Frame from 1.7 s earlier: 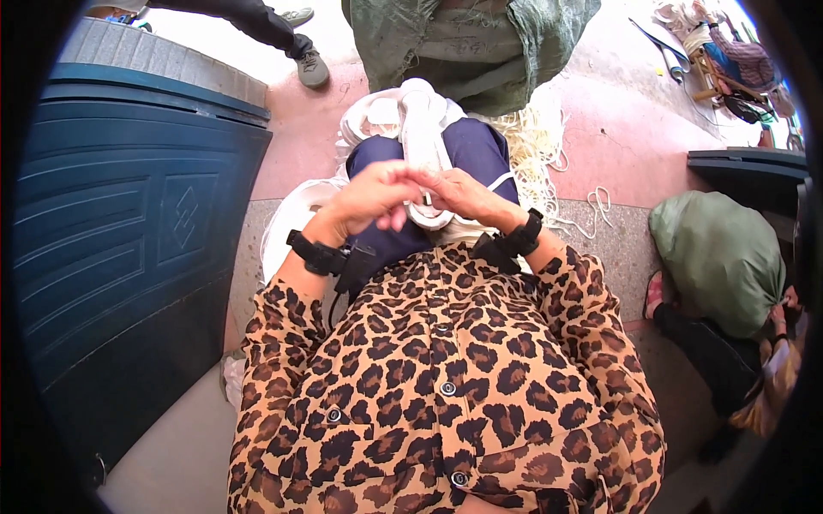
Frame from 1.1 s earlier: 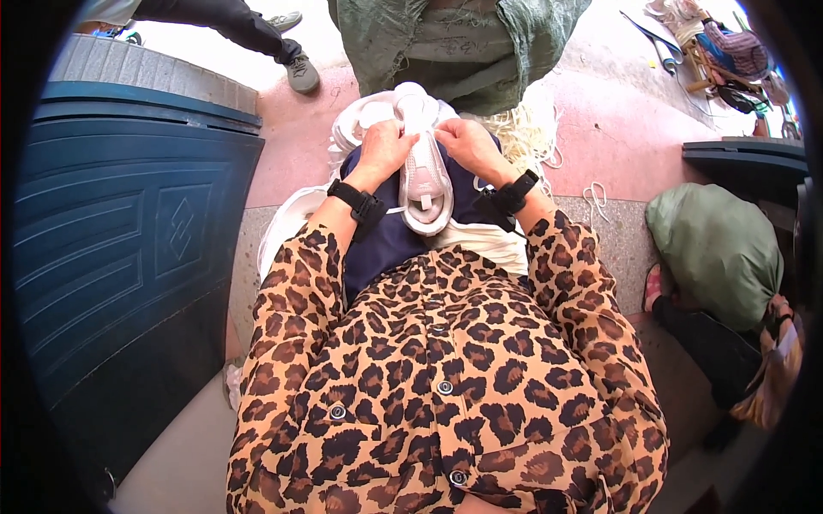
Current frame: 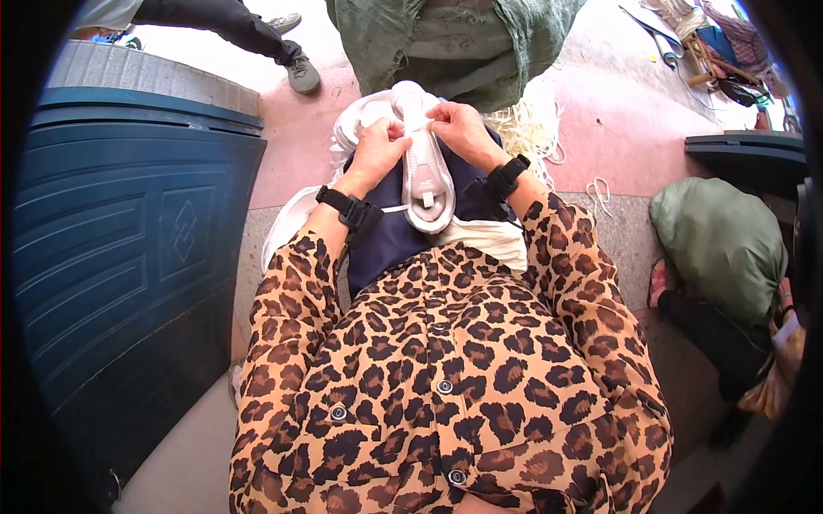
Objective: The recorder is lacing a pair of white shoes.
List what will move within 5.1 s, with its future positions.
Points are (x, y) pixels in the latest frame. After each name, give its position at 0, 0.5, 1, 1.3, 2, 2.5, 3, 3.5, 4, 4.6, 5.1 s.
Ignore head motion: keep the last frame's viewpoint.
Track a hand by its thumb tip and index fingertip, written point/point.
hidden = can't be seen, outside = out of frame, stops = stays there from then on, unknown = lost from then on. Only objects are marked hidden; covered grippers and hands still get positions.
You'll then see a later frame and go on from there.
white shoe: (422, 159) (425, 164) (420, 158) (420, 158) (420, 167) (420, 163) (422, 159) (428, 159) (430, 151) (417, 167) (419, 176)
cream flat shoelace: (417, 127) (413, 121) (412, 129) (413, 133) (418, 130) (414, 129) (410, 131) (418, 130) (424, 121) (405, 137) (403, 137)
left hand: (410, 137)/(405, 132) (409, 131)/(402, 133) (131, 255)/(133, 250) (101, 303)/(100, 304) (420, 136)/(425, 137) (418, 128)/(423, 131) (393, 149)/(398, 156) (399, 138)/(396, 139) (405, 127)/(395, 134) (399, 156)/(391, 155) (401, 152)/(395, 145)
right hand: (433, 123)/(432, 119) (425, 130)/(417, 120) (603, 176)/(596, 171) (732, 195)/(732, 185) (443, 137)/(442, 138) (435, 121)/(438, 124) (435, 137)/(443, 132) (444, 137)/(443, 131) (446, 132)/(447, 130) (425, 157)/(425, 152) (403, 148)/(405, 137)

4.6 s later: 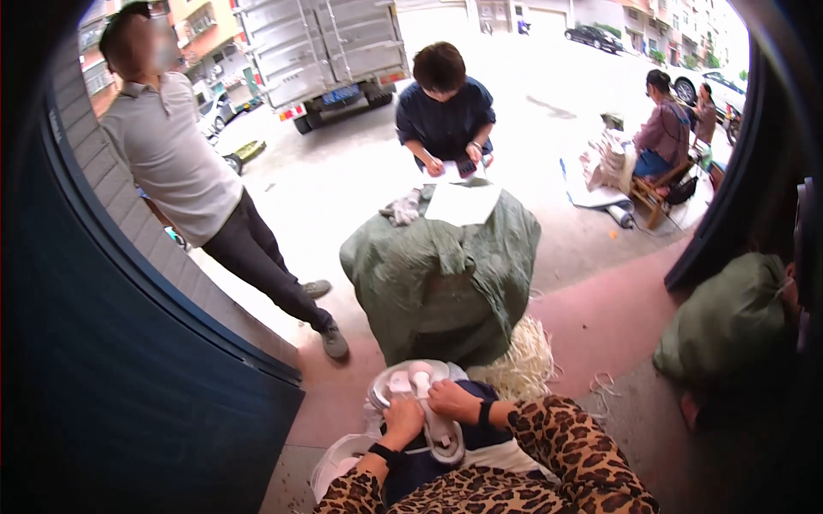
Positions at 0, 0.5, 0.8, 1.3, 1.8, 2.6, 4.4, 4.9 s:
cream flat shoelace: (423, 394) (421, 395) (418, 398) (417, 399) (421, 395) (438, 399) (492, 348) (481, 365)
left hand: (420, 409)/(414, 409) (421, 406)/(417, 401) (418, 410)/(414, 406) (416, 410)/(417, 402) (419, 402)/(419, 401) (460, 424)/(461, 422) (435, 386)/(435, 384) (441, 377)/(441, 375)
right hand: (440, 407)/(439, 404) (422, 403)/(422, 395) (421, 407)/(424, 404) (424, 408)/(426, 407) (427, 406)/(430, 407) (458, 389)/(451, 393) unknown

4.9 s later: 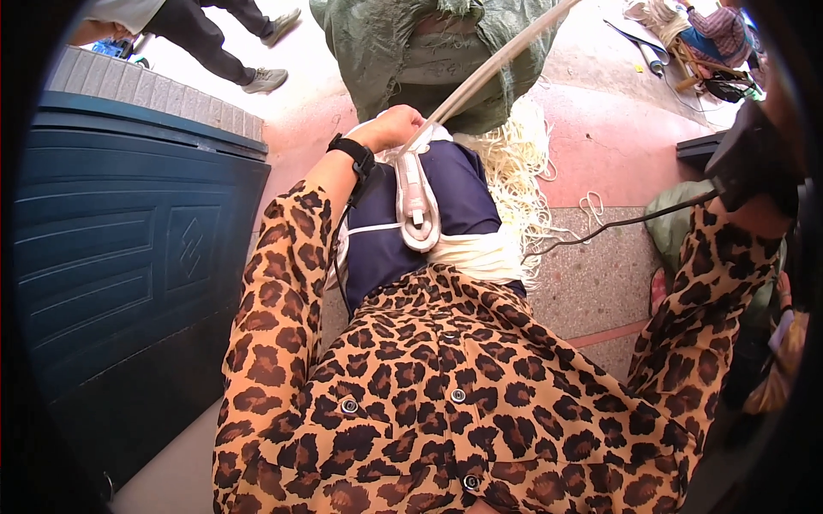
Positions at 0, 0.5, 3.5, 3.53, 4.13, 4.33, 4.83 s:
cream flat shoelace: (476, 124) (453, 150) (389, 158) (392, 160) (393, 164) (395, 163) (400, 160)
left hand: (420, 134)/(421, 133) (384, 162)/(384, 169) (121, 233)/(125, 231) (123, 228)/(127, 225) (377, 185)/(380, 184) (374, 179)/(374, 184) (380, 165)/(375, 169)

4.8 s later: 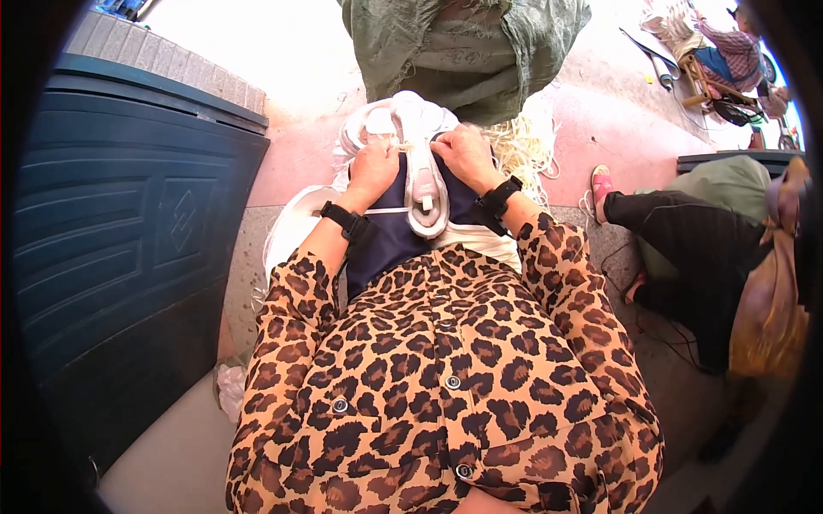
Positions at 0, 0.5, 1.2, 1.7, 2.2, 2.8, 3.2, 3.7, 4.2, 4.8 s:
cream flat shoelace: (414, 145) (413, 147) (416, 147) (417, 147) (424, 144) (424, 140) (489, 134) (419, 147) (418, 147) (405, 144)
left hand: (394, 148)/(388, 152) (399, 148)/(389, 151) (404, 160)/(390, 152) (407, 160)/(396, 158) (417, 140)/(411, 133) (425, 130)/(421, 121) (439, 128)/(435, 115) (415, 167)/(402, 167) (413, 166)/(399, 161) (410, 158)/(411, 152)

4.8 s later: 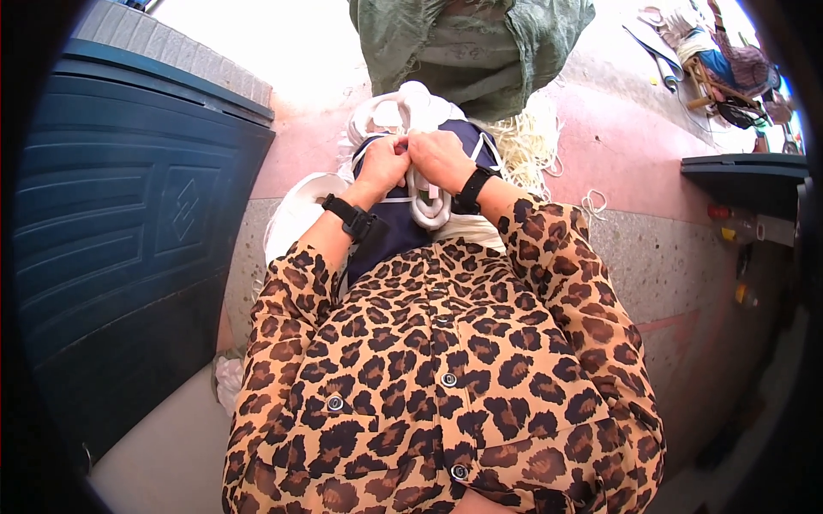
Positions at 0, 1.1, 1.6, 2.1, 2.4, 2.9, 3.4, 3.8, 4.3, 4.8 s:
white shoe: (423, 167) (423, 156) (423, 156) (423, 156) (423, 156) (423, 156) (423, 156) (425, 158) (423, 157) (420, 144)
cream flat shoelace: (409, 135) (470, 118) (429, 133) (418, 139) (418, 140) (423, 140) (409, 133) (396, 153) (413, 147) (405, 150)
left hand: (413, 150)/(415, 143) (400, 132)/(404, 125) (282, 72)/(276, 90) (326, 135)/(330, 133) (394, 156)/(388, 152) (365, 157)/(357, 170) (280, 93)/(303, 91) (230, 99)/(248, 104) (410, 170)/(400, 173) (452, 219)/(449, 214)

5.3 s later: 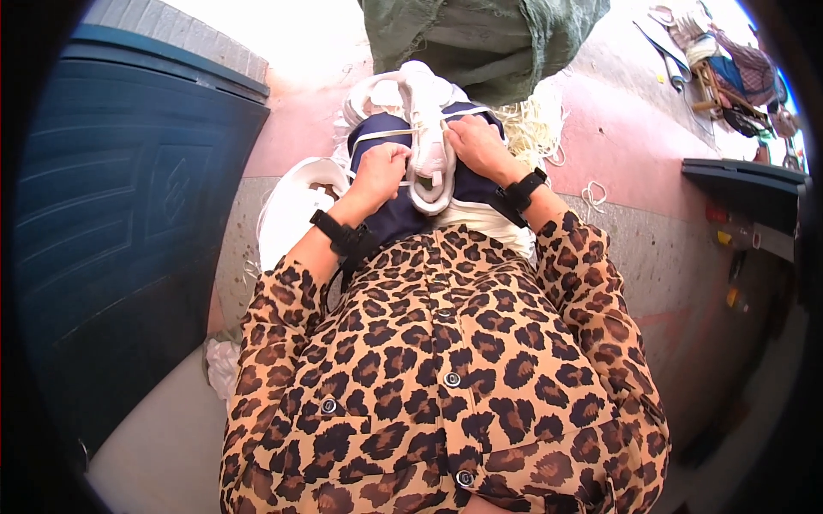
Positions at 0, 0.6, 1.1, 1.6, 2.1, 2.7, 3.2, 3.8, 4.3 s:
cream flat shoelace: (419, 128) (424, 122) (424, 125) (455, 124) (416, 124) (441, 115) (485, 110) (477, 111) (476, 100)
left hand: (406, 155)/(410, 158) (412, 132)/(409, 137) (409, 143)/(399, 145) (404, 139)/(398, 145) (407, 136)/(401, 143) (366, 115)/(364, 113) (408, 117)/(404, 113) (444, 131)/(435, 121) (450, 123)/(445, 113)
right hand: (450, 135)/(455, 139) (454, 132)/(459, 135) (453, 138)/(450, 133) (636, 49)/(633, 34) (422, 142)/(425, 141) (536, 42)/(548, 73) unknown

